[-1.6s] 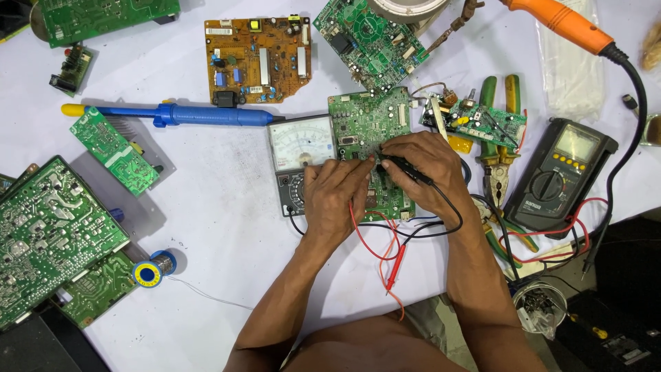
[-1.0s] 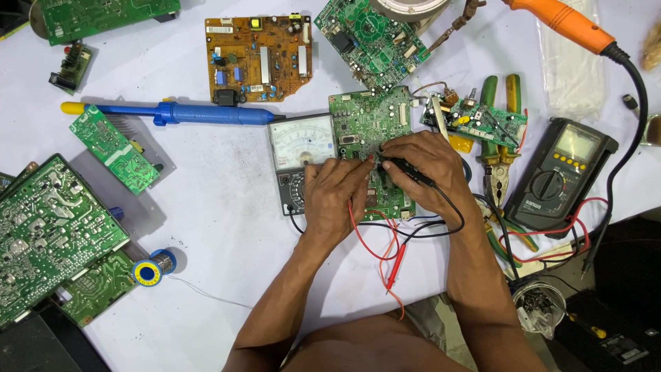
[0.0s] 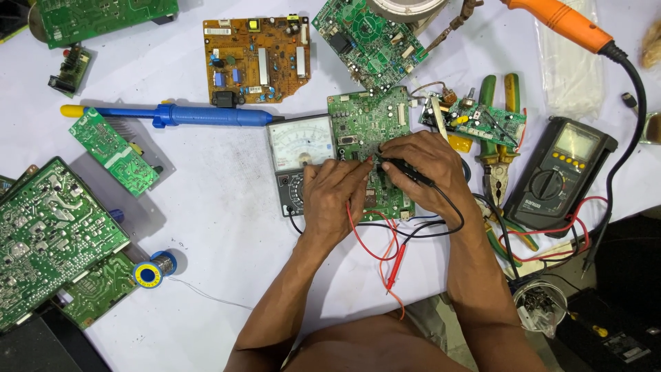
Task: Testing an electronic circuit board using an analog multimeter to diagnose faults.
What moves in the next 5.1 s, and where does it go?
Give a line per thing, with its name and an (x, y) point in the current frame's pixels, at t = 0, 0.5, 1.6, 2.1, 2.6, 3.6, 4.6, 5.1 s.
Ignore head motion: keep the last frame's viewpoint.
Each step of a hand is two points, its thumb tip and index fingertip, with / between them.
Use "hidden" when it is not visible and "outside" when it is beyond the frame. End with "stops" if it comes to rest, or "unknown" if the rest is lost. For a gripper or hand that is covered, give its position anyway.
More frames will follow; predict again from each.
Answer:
right hand: (383, 163)/(382, 158) (383, 158)/(382, 153) (380, 161)/(378, 152) (380, 162)/(377, 152) (377, 161)/(376, 153) (377, 161)/(374, 151) (377, 157)/(375, 146) (377, 157)/(375, 145)

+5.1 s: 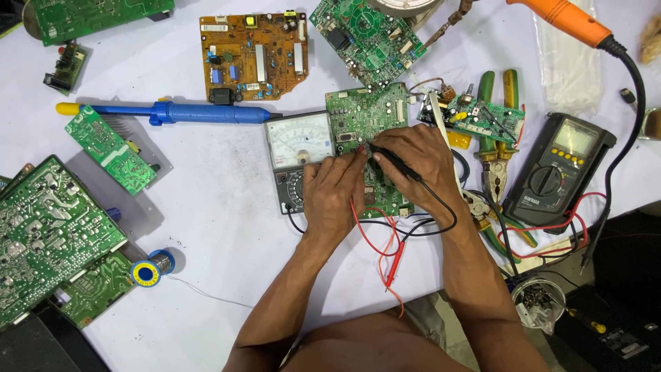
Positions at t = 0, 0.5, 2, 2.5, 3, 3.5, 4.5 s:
right hand: (375, 153)/(373, 142) (376, 156)/(373, 148) (377, 160)/(377, 154) stops

